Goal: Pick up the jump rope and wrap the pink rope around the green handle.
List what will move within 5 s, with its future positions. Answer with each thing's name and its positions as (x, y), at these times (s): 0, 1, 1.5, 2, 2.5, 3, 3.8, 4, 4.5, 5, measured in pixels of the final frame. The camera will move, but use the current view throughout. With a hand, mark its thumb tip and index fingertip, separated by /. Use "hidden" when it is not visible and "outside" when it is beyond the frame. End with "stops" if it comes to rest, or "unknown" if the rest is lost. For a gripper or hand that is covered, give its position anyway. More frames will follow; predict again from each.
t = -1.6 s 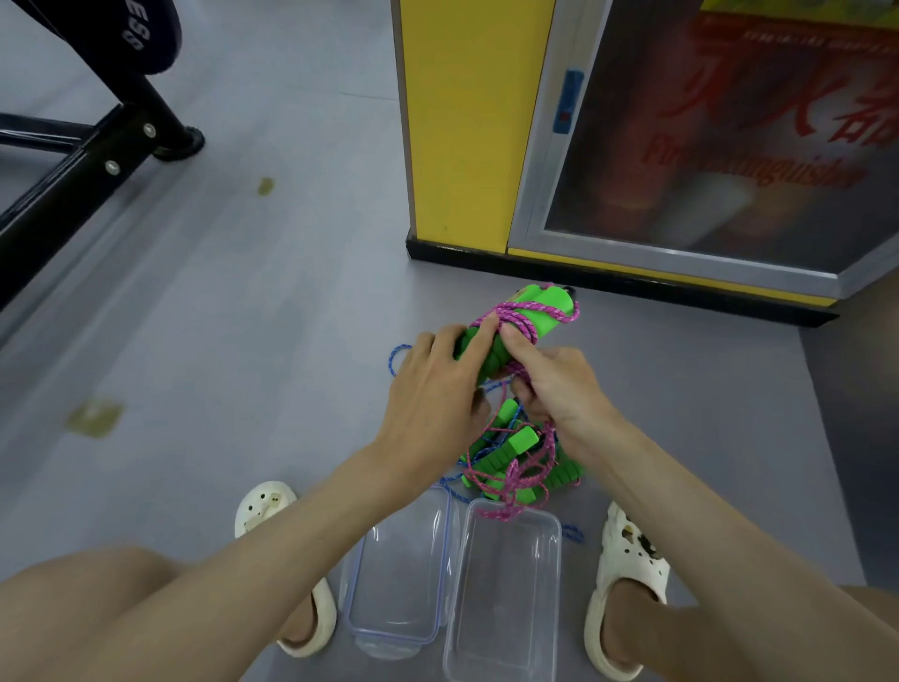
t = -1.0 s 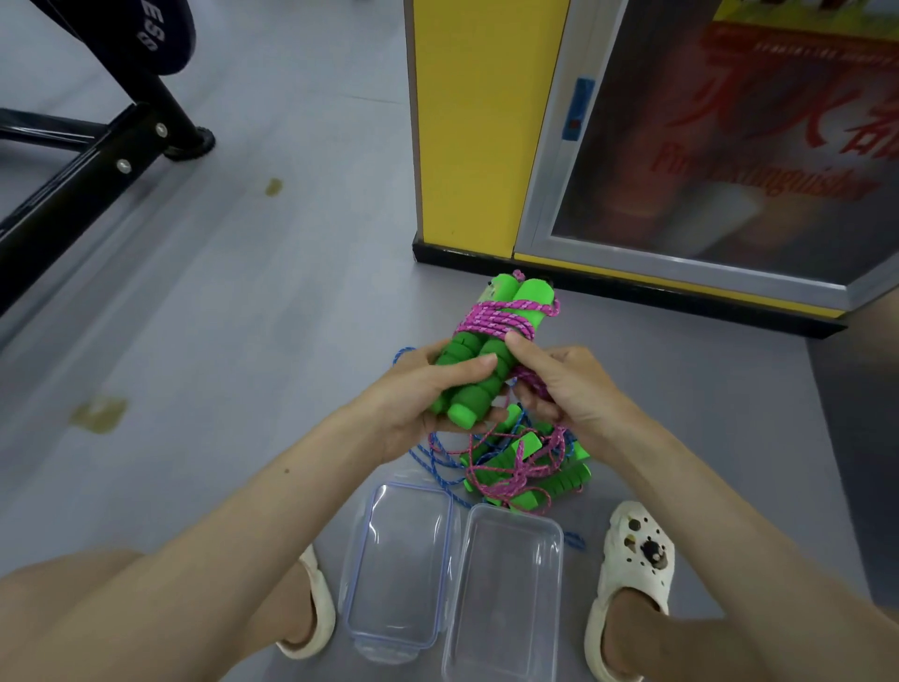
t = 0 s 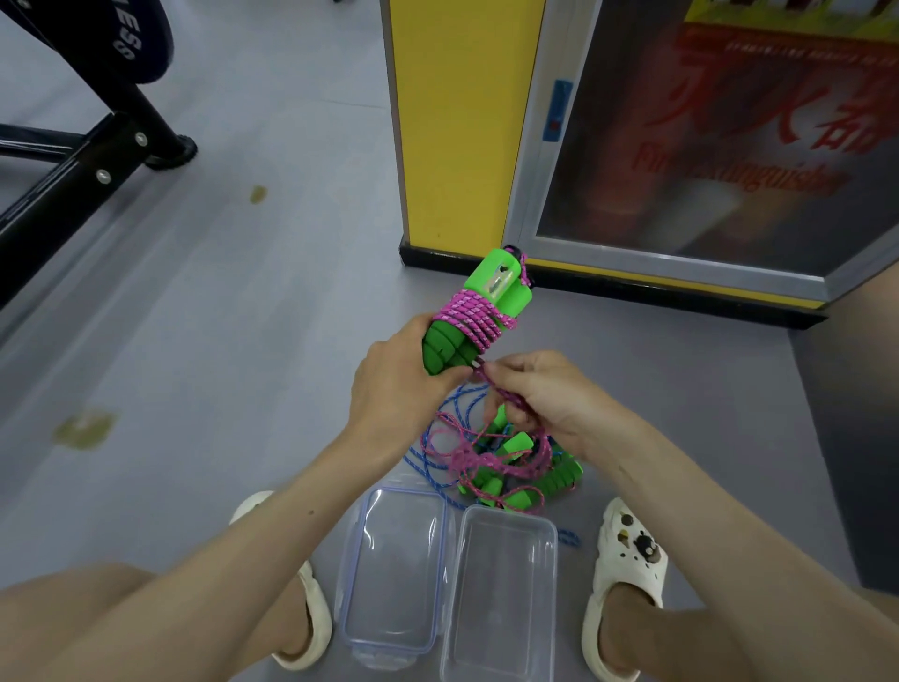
pink jump rope with green handles: (473, 321) (509, 339) (481, 336) (467, 328) (452, 321) (493, 345) (488, 341) (483, 337) (497, 326) (464, 330)
left hand: (476, 361)/(447, 317) (462, 406)/(478, 321) (492, 367)/(491, 363) (476, 368)/(459, 334) (463, 354)/(426, 316) (465, 396)/(473, 325) (430, 388)/(454, 311) (425, 386)/(450, 306) (506, 400)/(471, 319) (482, 374)/(474, 356)
right hand: (482, 368)/(472, 386) (483, 338)/(484, 381) (487, 338)/(473, 384) (489, 378)/(486, 385) (472, 380)/(464, 396) (475, 397)/(466, 409) (488, 372)/(478, 393) (485, 368)/(468, 389) (485, 339)/(498, 383) (471, 353)/(469, 385)

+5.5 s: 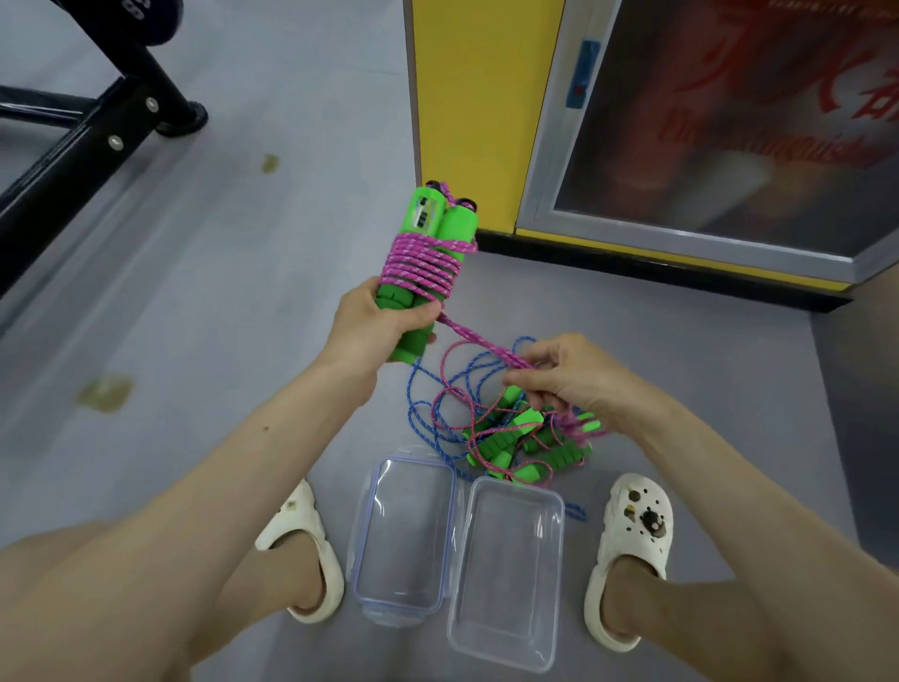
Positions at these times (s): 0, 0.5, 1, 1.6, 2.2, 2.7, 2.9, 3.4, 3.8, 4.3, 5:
pink jump rope with green handles: (421, 271) (356, 284) (325, 290) (498, 313) (501, 304) (488, 309) (493, 316) (500, 318) (513, 324) (529, 312) (482, 303)
left hand: (442, 310)/(423, 292) (375, 322)/(351, 301) (346, 328)/(316, 314) (514, 355)/(504, 342) (515, 350)/(500, 327) (492, 354)/(472, 322) (500, 353)/(472, 318) (475, 347)/(472, 300) (472, 370)/(491, 282) (525, 361)/(518, 283) (498, 337)/(472, 304)
right hand: (504, 377)/(508, 387) (553, 407)/(562, 418) (630, 381)/(647, 400) (516, 379)/(500, 359) (520, 355)/(515, 372) (518, 369)/(503, 379) (500, 355)/(494, 380) (497, 354)/(488, 372) (513, 357)/(491, 367) (508, 328)/(506, 355) (502, 367)/(505, 371)

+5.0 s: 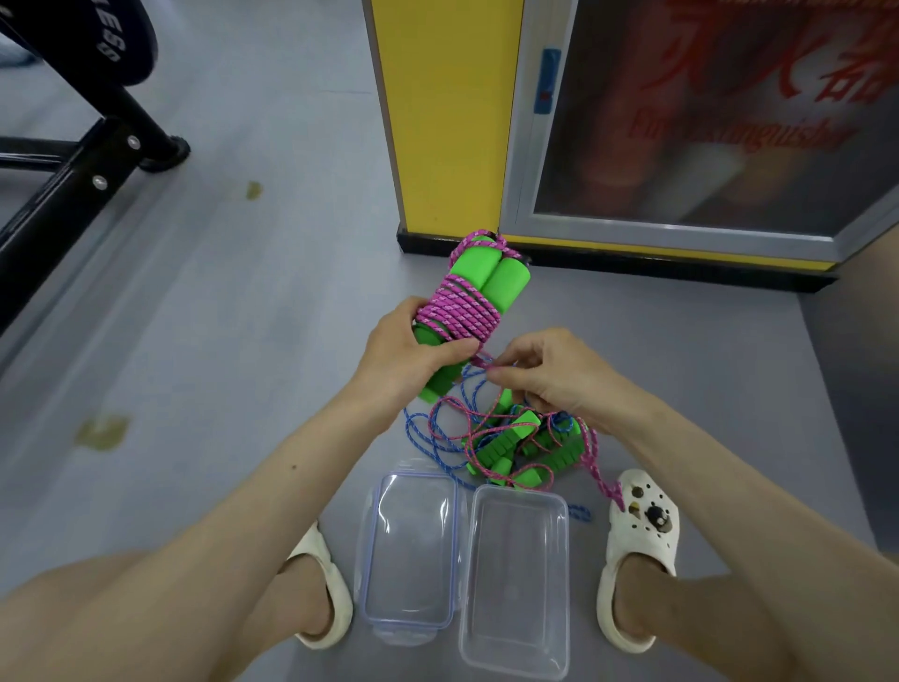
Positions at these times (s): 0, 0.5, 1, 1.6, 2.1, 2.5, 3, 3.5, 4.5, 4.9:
pink jump rope with green handles: (461, 314) (473, 319) (503, 323) (483, 327) (494, 324) (474, 350) (453, 346) (382, 315) (353, 312) (359, 312)
left hand: (478, 346)/(452, 315) (484, 344)/(454, 298) (511, 368)/(501, 303) (423, 371)/(443, 295) (498, 350)/(470, 297) (500, 393)/(493, 361) (466, 379)/(437, 362) (410, 344)/(382, 339) (370, 339)/(340, 334) (375, 339)/(345, 334)
right hand: (485, 375)/(489, 379) (482, 366)/(489, 375) (505, 354)/(503, 377) (508, 357)/(503, 381) (508, 325)/(530, 352) (498, 353)/(496, 359) (504, 372)/(503, 379) (527, 388)/(535, 382) (572, 320)/(552, 308) (573, 315)/(563, 325)

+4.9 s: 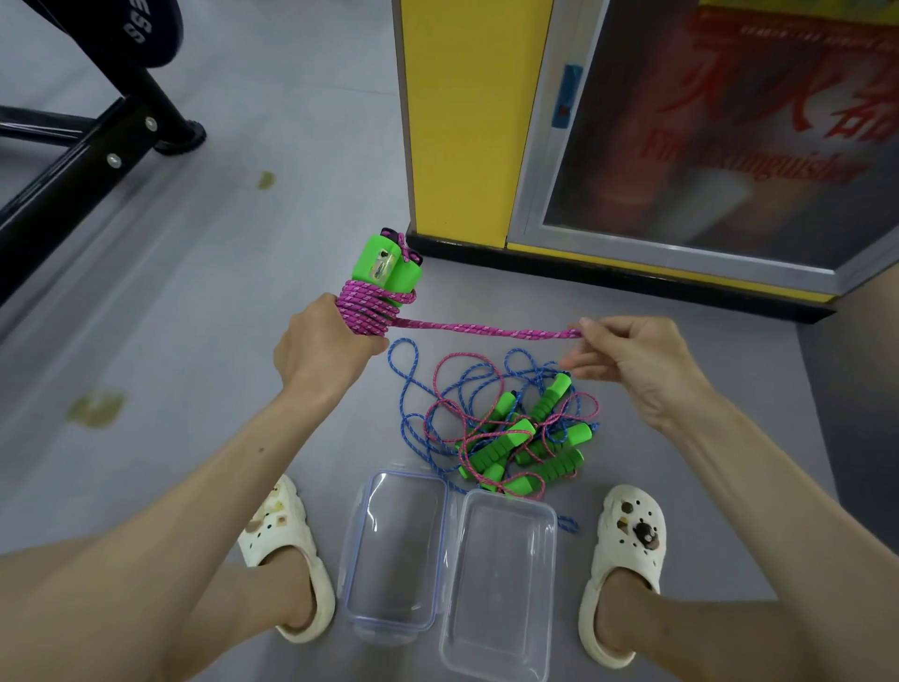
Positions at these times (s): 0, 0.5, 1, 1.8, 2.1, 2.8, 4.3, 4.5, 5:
pink jump rope with green handles: (368, 307) (398, 321) (399, 316) (387, 312) (383, 309) (388, 314) stops
left hand: (382, 334)/(353, 327) (404, 344)/(375, 335) (407, 338)/(375, 329) (395, 339)/(365, 329) (389, 336)/(360, 326) (394, 341)/(367, 334) (403, 346)/(372, 340) stops
right hand: (578, 326)/(568, 334) (604, 326)/(595, 321) (600, 366)/(592, 344) (566, 318)/(556, 301) (556, 323)/(554, 330) (595, 291)/(596, 287) (597, 302)/(594, 303) (601, 300)/(600, 300) (608, 294)/(604, 294)

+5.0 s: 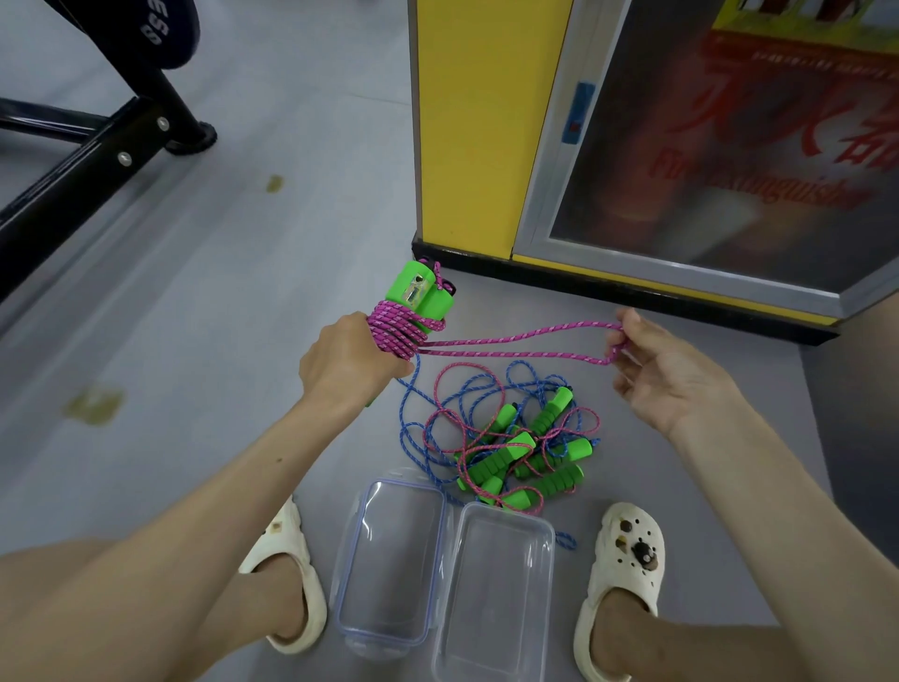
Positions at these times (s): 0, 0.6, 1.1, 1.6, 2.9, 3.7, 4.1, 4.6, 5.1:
pink jump rope with green handles: (398, 328) (393, 326) (385, 327) (423, 380) (380, 324) (417, 320) (440, 334) (483, 362) (476, 364)
left hand: (406, 363)/(376, 354) (403, 360)/(372, 350) (401, 365)/(373, 358) (435, 424)/(420, 420) (402, 356)/(381, 352) (445, 357)/(434, 346) (469, 374)/(460, 360) (496, 414)/(490, 386) (466, 377)/(444, 351)
right hand: (616, 313)/(612, 312) (612, 362)/(592, 350) (586, 357)/(587, 356) (619, 303)/(626, 308) (609, 355)/(621, 352) (706, 324)/(671, 335) (622, 336)/(621, 320) (515, 380)/(506, 398) (491, 381)/(499, 403)

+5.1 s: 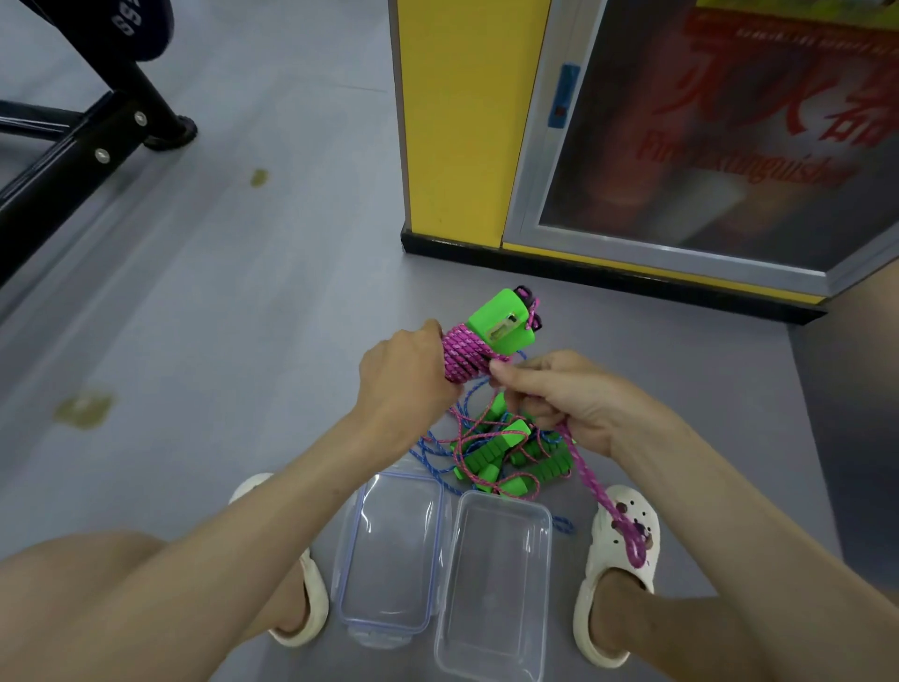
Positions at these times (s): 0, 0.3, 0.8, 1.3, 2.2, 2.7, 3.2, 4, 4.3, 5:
pink jump rope with green handles: (468, 352) (491, 360) (484, 351) (488, 357) (489, 341) (500, 355) (502, 360) (484, 359) (470, 362) (485, 363)
left hand: (458, 366)/(436, 341) (463, 401)/(457, 366) (503, 382)/(492, 350) (463, 398)/(468, 344) (498, 374)/(465, 317) (522, 384)/(515, 369) (524, 408)/(515, 368) (518, 391)/(492, 358) (487, 338)/(485, 356) (487, 371)/(498, 377)
right hand: (483, 368)/(491, 390) (488, 342)/(510, 386) (514, 344)/(510, 374) (488, 340)/(490, 389) (500, 330)/(500, 366) (515, 311)/(504, 359) (523, 304)/(491, 346) (497, 355)/(510, 351) (489, 362)/(490, 357) (514, 333)/(508, 335)

